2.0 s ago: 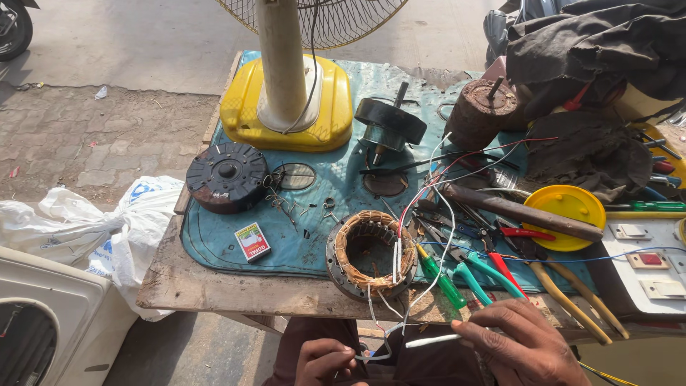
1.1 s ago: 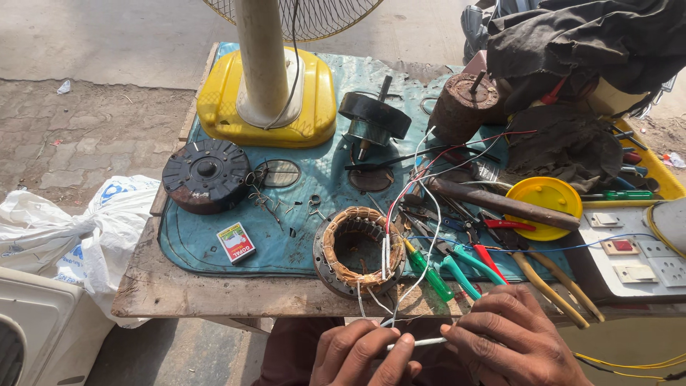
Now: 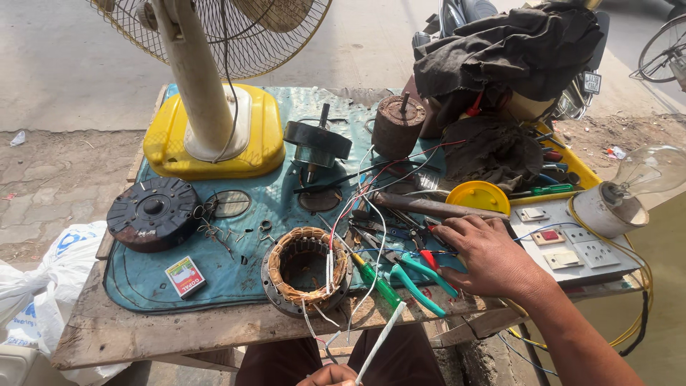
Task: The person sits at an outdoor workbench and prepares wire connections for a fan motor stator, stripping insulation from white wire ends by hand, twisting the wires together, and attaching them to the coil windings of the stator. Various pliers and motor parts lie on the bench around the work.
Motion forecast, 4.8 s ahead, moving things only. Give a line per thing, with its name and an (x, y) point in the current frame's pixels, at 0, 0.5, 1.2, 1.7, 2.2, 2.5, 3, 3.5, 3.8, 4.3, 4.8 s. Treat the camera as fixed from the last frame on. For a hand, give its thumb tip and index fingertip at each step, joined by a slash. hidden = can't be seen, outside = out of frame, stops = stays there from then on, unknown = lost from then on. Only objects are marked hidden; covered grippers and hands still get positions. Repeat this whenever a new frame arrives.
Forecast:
red-handled wire cutter: (428, 249) (432, 251) (573, 284) outside outside outside outside outside outside outside outside
white insulating sleeve: (381, 341) (389, 345) (438, 342) (462, 348) outside outside outside outside outside outside outside
left hand: (362, 376)/(360, 374) (363, 379)/(364, 381) (400, 376)/(401, 380) (414, 380)/(410, 382) outside outside outside outside outside outside outside
right hand: (446, 277)/(434, 224) (456, 291)/(441, 232) (600, 332)/(575, 292) (489, 380)/(461, 355) outside/(423, 375) outside/(429, 378) outside/(420, 382) outside/(411, 381) outside/(399, 371) outside/(399, 383) outside/(397, 380)

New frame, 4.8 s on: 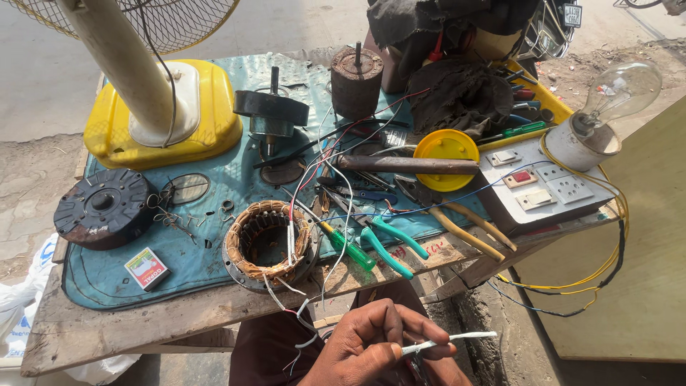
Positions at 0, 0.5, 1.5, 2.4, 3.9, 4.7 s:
red-handled wire cutter: (420, 367) (423, 368) (500, 329) (426, 204) stops
short white sleeve piece: hidden (471, 336) (424, 212) (407, 206) stops
thin blue wire: (480, 189) (480, 189) (480, 189) (480, 189) (375, 147) hidden
left hand: (399, 340)/(386, 342) (397, 340)/(386, 341) (422, 214)/(415, 211) (401, 331)/(391, 324) (413, 296)/(368, 238) (434, 319)/(399, 265)
right hand: (384, 349)/(384, 333) (388, 349)/(388, 335) (480, 331)/(470, 304) (392, 352)/(385, 330) (391, 145)/(389, 140) unknown

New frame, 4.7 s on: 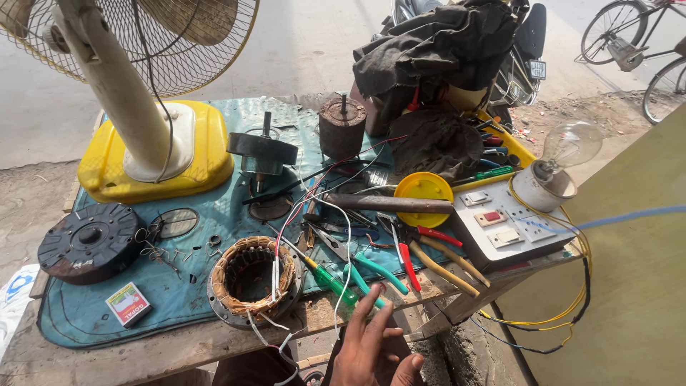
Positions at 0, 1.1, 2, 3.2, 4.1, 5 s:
thin blue wire: hidden outside outside outside (352, 357) (349, 342)
white stator lead wires: (281, 347) (281, 347) (281, 347) (281, 347) (297, 349) (291, 345)
left hand: (423, 358)/(388, 303) outside/(424, 382) outside outside/(398, 376) (342, 371)/(345, 364) (339, 354)/(344, 342)

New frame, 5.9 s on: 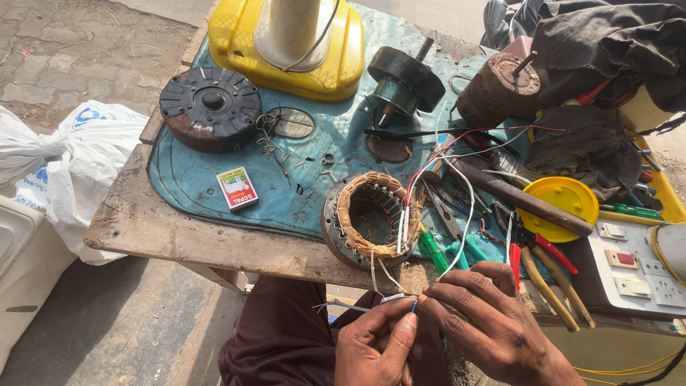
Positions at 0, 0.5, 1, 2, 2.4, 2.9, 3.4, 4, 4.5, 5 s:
left hand: (412, 323)/(416, 304) (415, 322)/(419, 305) (415, 325)/(420, 309) (408, 322)/(414, 304) (410, 323)/(416, 306) (410, 324)/(413, 306) (405, 313)/(410, 298) (392, 309)/(402, 293) (404, 322)/(407, 305) (404, 325)/(408, 309)
right hand: (438, 325)/(425, 296) (426, 314)/(428, 296) (440, 316)/(439, 295) (424, 340)/(426, 305) (442, 328)/(428, 300) (435, 322)/(431, 306) (422, 301)/(423, 296) (426, 319)/(411, 298) (432, 328)/(424, 302) (429, 333)/(434, 289)

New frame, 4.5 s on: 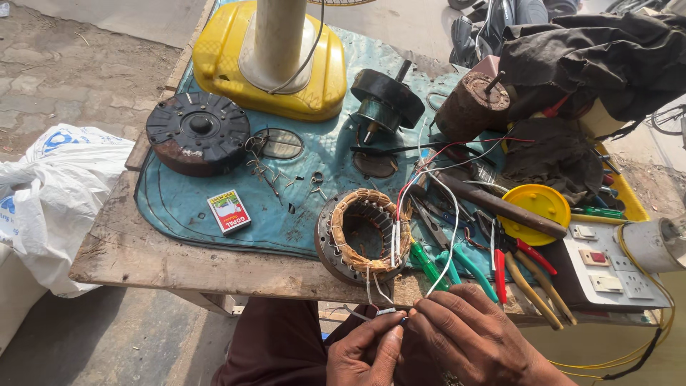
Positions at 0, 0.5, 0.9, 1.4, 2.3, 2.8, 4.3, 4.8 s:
right hand: (428, 337)/(420, 312) (426, 342)/(429, 298) (413, 332)/(418, 317) (425, 345)/(428, 304) (422, 333)/(421, 310) (425, 337)/(422, 313) stops

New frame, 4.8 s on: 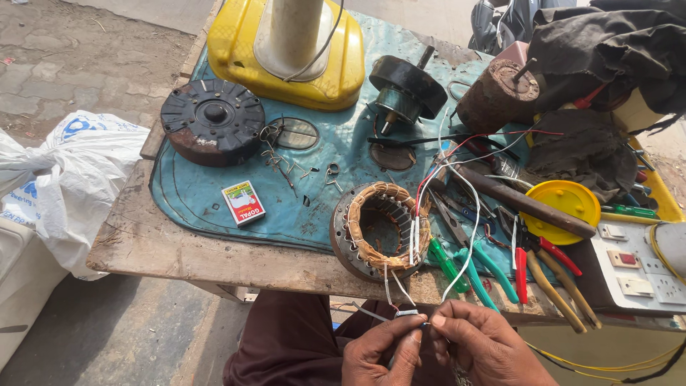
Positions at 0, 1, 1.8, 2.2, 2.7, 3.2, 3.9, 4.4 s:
thin blue wire: (423, 326) (423, 324) (423, 325) (423, 324) (422, 324) (420, 321) (431, 317) (434, 313)
white stator lead wires: (405, 312) (405, 311) (406, 311) (405, 311) (406, 310) (405, 309) (407, 285) (410, 286)
left hand: (416, 338)/(420, 321) (416, 334)/(420, 318) (416, 336)/(420, 319) (416, 336)/(419, 320) (416, 335)/(420, 318) (413, 333)/(416, 315) (424, 316)/(414, 298) (419, 316)/(417, 289)
right hand: (437, 331)/(434, 312) (445, 331)/(440, 311) (448, 334)/(442, 316) (439, 332)/(439, 318) (449, 335)/(444, 319) (434, 329)/(435, 306) (444, 308)/(440, 292) (445, 309)/(442, 294)

